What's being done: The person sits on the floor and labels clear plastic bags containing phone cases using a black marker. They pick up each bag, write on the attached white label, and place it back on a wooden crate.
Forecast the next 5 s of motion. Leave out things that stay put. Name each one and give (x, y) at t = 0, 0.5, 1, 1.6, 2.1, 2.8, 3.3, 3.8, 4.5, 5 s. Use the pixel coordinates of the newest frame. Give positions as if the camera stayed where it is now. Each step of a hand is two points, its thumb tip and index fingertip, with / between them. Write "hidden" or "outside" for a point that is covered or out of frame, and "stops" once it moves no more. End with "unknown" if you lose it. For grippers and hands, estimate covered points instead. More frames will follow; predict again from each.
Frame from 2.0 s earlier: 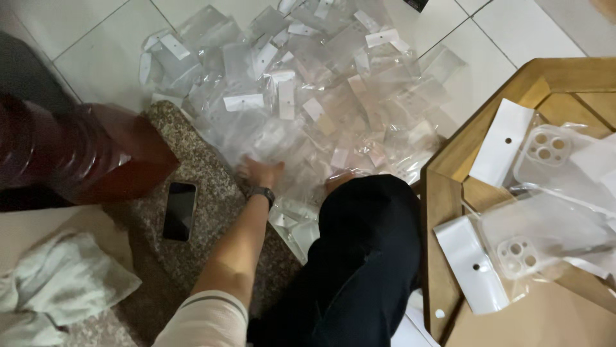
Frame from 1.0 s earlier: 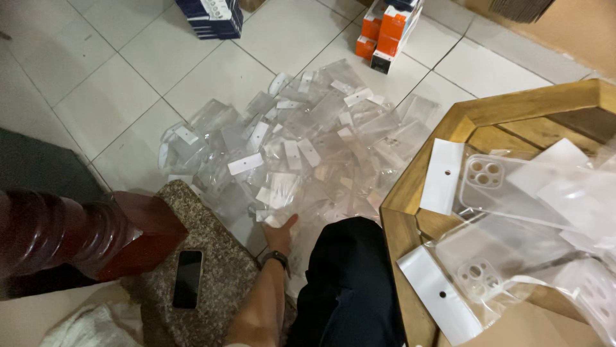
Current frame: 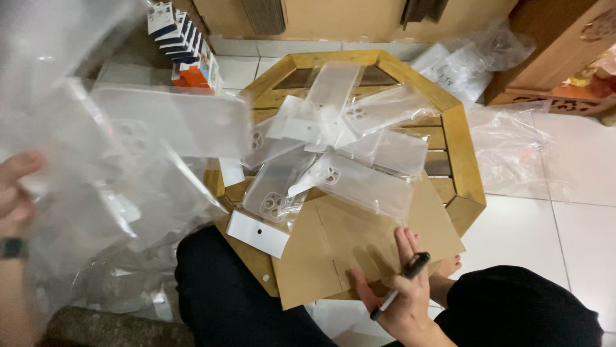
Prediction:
black marker: (399, 286) (385, 268) (436, 290) (499, 257) (493, 262) (583, 236) (531, 257) (484, 260) (490, 261) (494, 263)
black marker cap: (416, 266) (396, 237) (395, 261) (412, 288) (444, 280) (580, 290) (576, 300) (540, 277) (547, 279) (550, 279)
bunch of bagged phone cases: (106, 135) (312, 118) (292, 140) stops
bagged clear phone case: hidden hidden (345, 133) (345, 133) (345, 133) (379, 159) (400, 292) stops
left hand: (72, 167)/(41, 118) (293, 111)/(286, 53) (380, 251)/(391, 208) (419, 307)/(403, 290) (431, 271)/(421, 262) (426, 295)/(425, 268) (403, 271)/(420, 245) (405, 287)/(403, 255) stops
right hand: (350, 270)/(388, 270) (349, 269)/(380, 261) (459, 288)/(422, 301) (448, 236)/(496, 242) (451, 239)/(500, 244) (559, 195)/(565, 204) (496, 221)/(482, 200) (425, 243)/(419, 238) (430, 244)/(426, 239) (432, 245)/(428, 240)

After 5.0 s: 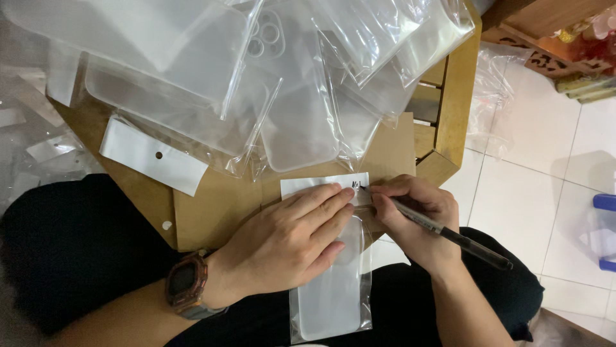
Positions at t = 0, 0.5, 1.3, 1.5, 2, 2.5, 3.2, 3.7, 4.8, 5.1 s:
black marker: (438, 228) (435, 226) outside outside (586, 258) (558, 238) (440, 225) (444, 228) (445, 229) (545, 251)
black marker cap: (489, 255) (485, 256) outside outside (604, 314) (577, 292) (491, 254) (496, 259) (493, 261) (577, 304)
bagged clear phone case: (328, 257) (327, 257) (441, 227) (411, 201) stops
bagged clear phone case: hidden hidden (453, 51) (453, 51) (508, 185) (395, 221) (348, 264) (346, 263) (344, 261) (354, 253)
left hand: (339, 247)/(348, 208) (338, 247)/(347, 209) (487, 246)/(525, 216) (449, 127)/(481, 82) (415, 228)/(455, 211) (403, 263)/(448, 250) (348, 280)/(361, 210) (349, 281)/(361, 210) (347, 281)/(358, 212) (362, 275)/(394, 216)
right hand: (378, 198)/(375, 191) (378, 195)/(377, 190) outside/(610, 235) outside (580, 204)/(570, 198) (544, 181)/(540, 171) (385, 193)/(381, 188) (390, 195)/(386, 192) (395, 194)/(390, 190) (518, 199)/(514, 198)

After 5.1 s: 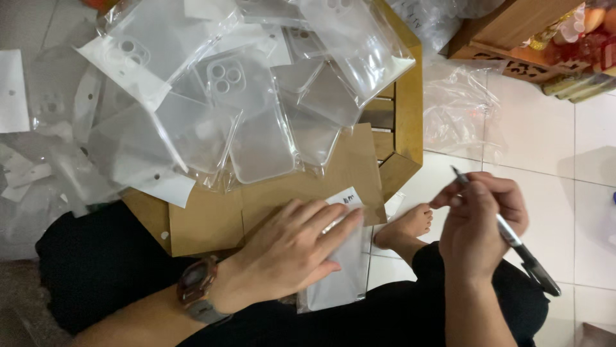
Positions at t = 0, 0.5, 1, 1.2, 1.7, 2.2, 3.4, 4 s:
black marker: (505, 229) (596, 270) (535, 235) (466, 220) (404, 212) (406, 215) (410, 217) (609, 253)
black marker cap: (542, 276) (607, 327) (566, 287) (512, 259) (451, 230) (454, 234) (457, 240) outside
bagged clear phone case: (332, 251) (440, 203) (440, 203) hidden hidden hidden hidden hidden
bagged clear phone case: (358, 40) (371, 32) (351, 239) (331, 246) (294, 256) (294, 249) (301, 248) (406, 258)
left hand: (341, 270)/(359, 210) (357, 74)/(371, 59) (365, 269)/(365, 259) (347, 238)/(358, 205) (327, 252)/(328, 225) (328, 252)/(323, 229) (326, 253)/(323, 229) (464, 195)/(478, 188)
right hand: (474, 184)/(469, 184) (596, 217)/(587, 214) (511, 181)/(504, 182) (424, 179)/(419, 177) (354, 195)/(350, 190) (356, 195)/(353, 192) (360, 195)/(358, 192) (606, 203)/(589, 200)

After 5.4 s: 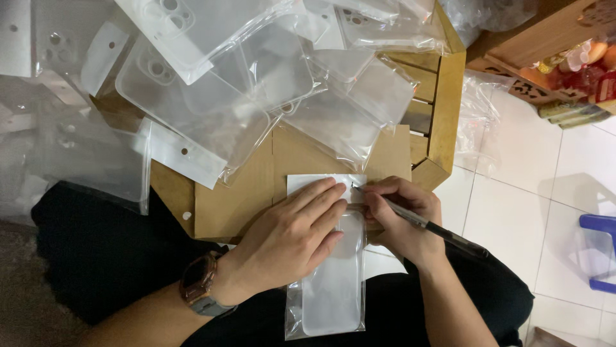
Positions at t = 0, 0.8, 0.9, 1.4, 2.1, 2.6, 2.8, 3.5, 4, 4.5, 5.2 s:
black marker: (422, 222) (422, 223) (422, 224) (429, 230) (581, 285) (509, 233) (518, 226) (429, 223) (434, 227) (437, 228) (435, 232)
black marker cap: (468, 247) (465, 250) (467, 252) (472, 260) (586, 337) (533, 275) (541, 270) (475, 249) (480, 253) (484, 254) (478, 262)
bagged clear phone case: (326, 256) (325, 256) (326, 256) (324, 256) (458, 217) hidden hidden hidden hidden hidden hidden
bagged clear phone case: (375, 87) (375, 87) (375, 87) (375, 87) (378, 89) (403, 227) (384, 219) (346, 259) stops
left hand: (339, 236)/(341, 203) (339, 238)/(342, 203) (339, 238)/(341, 203) (339, 236)/(341, 204) (412, 128)/(430, 103) (369, 257)/(387, 240) (371, 245)/(388, 226) (359, 252)/(357, 207) stops
right hand: (370, 195)/(366, 192) (373, 196)/(370, 192) (374, 195)/(370, 192) (389, 194)/(385, 193) (586, 237)/(575, 235) (498, 190)/(494, 185) (504, 182)/(498, 177) (381, 196)/(378, 191) (384, 198)/(381, 194) (386, 198)/(383, 195) (391, 196)/(388, 194)

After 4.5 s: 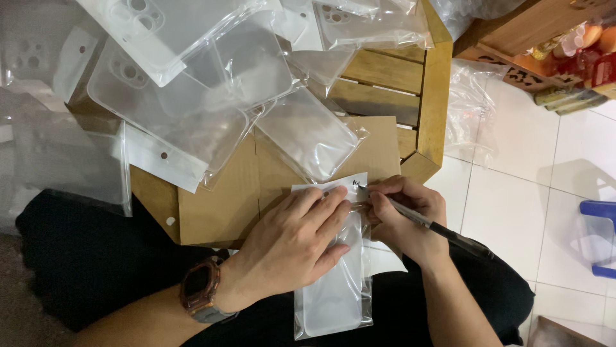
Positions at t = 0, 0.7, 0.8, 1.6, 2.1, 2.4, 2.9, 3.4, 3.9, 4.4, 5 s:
black marker: (426, 223) (424, 227) (436, 228) (532, 262) (409, 185) (426, 194) (415, 190) (419, 193) (416, 197) (481, 207) (561, 263)
black marker cap: (474, 248) (467, 256) (476, 261) (556, 311) (453, 205) (472, 219) (462, 212) (466, 216) (462, 222) (516, 251) (573, 317)
brown cardboard sheet: (287, 180) (287, 180) (287, 180) (287, 180) (296, 183) (312, 182) stops
bagged clear phone case: (332, 255) (333, 256) (333, 255) (424, 198) hidden hidden hidden hidden hidden hidden hidden
bagged clear phone case: (301, 128) (301, 128) (301, 128) (308, 134) (314, 224) (322, 232) (322, 231) (323, 231) (323, 231) (325, 231) (490, 193)
left hand: (345, 251)/(343, 206) (344, 251)/(341, 206) (344, 250)/(343, 206) (359, 193)/(352, 147) (327, 210)/(330, 171) (336, 219)/(336, 176) (338, 220)/(335, 179) (338, 221)/(337, 177) (336, 220)/(337, 178) (344, 219)/(348, 176) outside
right hand: (375, 194)/(372, 191) (380, 192)/(377, 190) (400, 190)/(396, 187) (513, 208)/(509, 208) (364, 161)/(359, 160) (378, 167)/(374, 163) (365, 170)/(362, 165) (368, 168)/(365, 164) (368, 168)/(365, 164) (451, 162)/(445, 163) (569, 210)/(559, 212)

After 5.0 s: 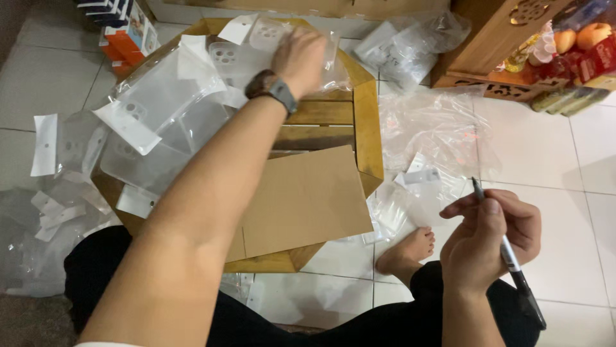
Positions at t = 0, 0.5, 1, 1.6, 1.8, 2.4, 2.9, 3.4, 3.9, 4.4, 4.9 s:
black marker: (508, 254) (467, 229) (360, 201) (365, 201) (368, 202) (368, 203) (441, 207) (523, 255) (494, 233) (476, 216) (368, 199)
black marker cap: (532, 308) (501, 273) (398, 212) (403, 213) (406, 215) (403, 217) (470, 247) (539, 307) (514, 289) (502, 263) (407, 212)
bagged clear phone case: (284, 40) (277, 209) (277, 248) (279, 248) (280, 249) (282, 249) (292, 250) (411, 199) hidden hidden hidden
bagged clear phone case: (236, 58) (236, 58) (236, 58) (236, 58) (236, 58) (236, 58) (236, 58) (236, 58) (252, 62) (274, 209) (263, 239)
left hand: (321, 52)/(331, 44) (307, 234)/(328, 235) (287, 232)/(291, 204) (289, 231)/(292, 206) (288, 233)/(292, 205) (287, 232)/(291, 204) (296, 232)/(303, 205) (311, 72)/(320, 62) (270, 77)/(277, 73) (324, 227)/(321, 229) (281, 234)/(295, 201)
right hand: (499, 200)/(493, 203) (439, 183)/(435, 182) (320, 188)/(318, 185) (324, 188)/(323, 187) (325, 188)/(324, 186) (326, 187)/(326, 188) (415, 169)/(409, 168) (510, 205)/(504, 206) (485, 182)/(479, 184) (454, 168)/(449, 168) (327, 184)/(326, 182)

